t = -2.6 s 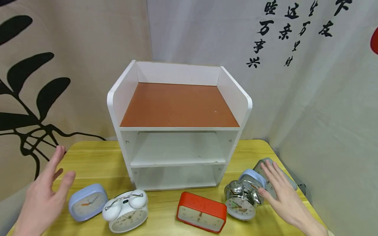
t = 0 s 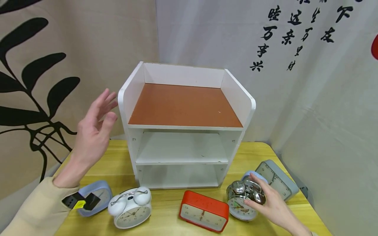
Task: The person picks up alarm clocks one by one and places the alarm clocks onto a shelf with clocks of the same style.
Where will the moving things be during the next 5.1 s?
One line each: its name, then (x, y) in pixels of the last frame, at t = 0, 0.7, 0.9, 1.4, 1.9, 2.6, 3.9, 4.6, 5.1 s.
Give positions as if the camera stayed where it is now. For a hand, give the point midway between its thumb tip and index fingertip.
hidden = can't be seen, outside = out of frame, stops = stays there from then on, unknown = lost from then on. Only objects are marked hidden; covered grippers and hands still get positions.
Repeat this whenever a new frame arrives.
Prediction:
silver twin-bell alarm clock: (244, 199) (244, 199) (244, 199) (243, 199) (243, 200) (245, 196) (231, 181) (214, 169) (204, 153)
left hand: (112, 101) (120, 88) (122, 87) (124, 91) stops
right hand: (242, 186) (239, 189) (238, 189) (238, 192) (238, 193) (241, 189) (229, 179) (212, 167) (204, 151)

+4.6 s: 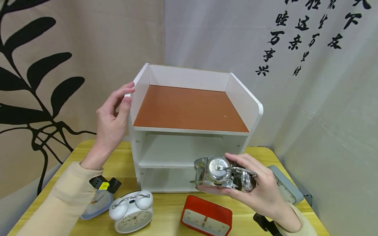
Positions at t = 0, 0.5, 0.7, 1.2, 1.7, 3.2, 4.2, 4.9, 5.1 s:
silver twin-bell alarm clock: (221, 174) (213, 158) (209, 150) (197, 134) (188, 113) (164, 95) (162, 94) stops
right hand: (219, 172) (211, 156) (209, 145) (196, 129) (183, 104) (155, 78) stops

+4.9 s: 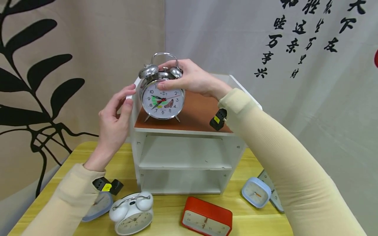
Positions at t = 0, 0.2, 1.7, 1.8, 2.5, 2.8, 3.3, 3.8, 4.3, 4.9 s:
left hand: (130, 95) (131, 95) (131, 95) (131, 95) (108, 104) (102, 116) (104, 138) (115, 167) (122, 187) (127, 203)
right hand: (155, 79) (154, 79) (195, 66) (200, 68) (234, 77) (250, 86) (257, 102) (251, 109) (249, 109) (247, 113)

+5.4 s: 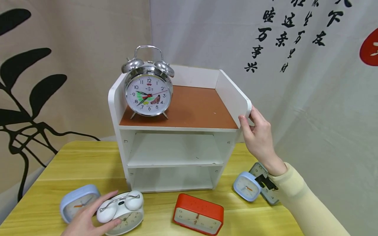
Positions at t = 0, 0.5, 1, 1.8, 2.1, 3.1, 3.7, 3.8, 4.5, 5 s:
white twin-bell alarm clock: (122, 213) (121, 213) (122, 213) (138, 203) (148, 194) (179, 165) (196, 140) (199, 133) (217, 104) (222, 97)
left hand: (117, 205) (117, 207) (116, 207) (130, 200) (141, 193) (170, 162) (184, 139) (188, 131) (209, 98) (217, 89)

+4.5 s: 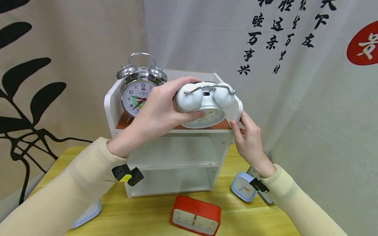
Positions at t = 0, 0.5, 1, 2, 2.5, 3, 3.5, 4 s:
white twin-bell alarm clock: (204, 105) (210, 98) stops
left hand: (199, 100) (207, 92) (208, 93) (205, 91) (202, 86) (201, 82) stops

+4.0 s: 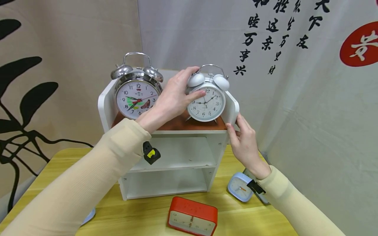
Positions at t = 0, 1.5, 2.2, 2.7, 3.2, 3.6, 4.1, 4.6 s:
left hand: (199, 80) (178, 84) (94, 97) (92, 102) (103, 102) stops
right hand: (224, 117) (230, 116) (234, 137) (216, 166) (202, 194) (198, 202) (197, 210) (196, 212)

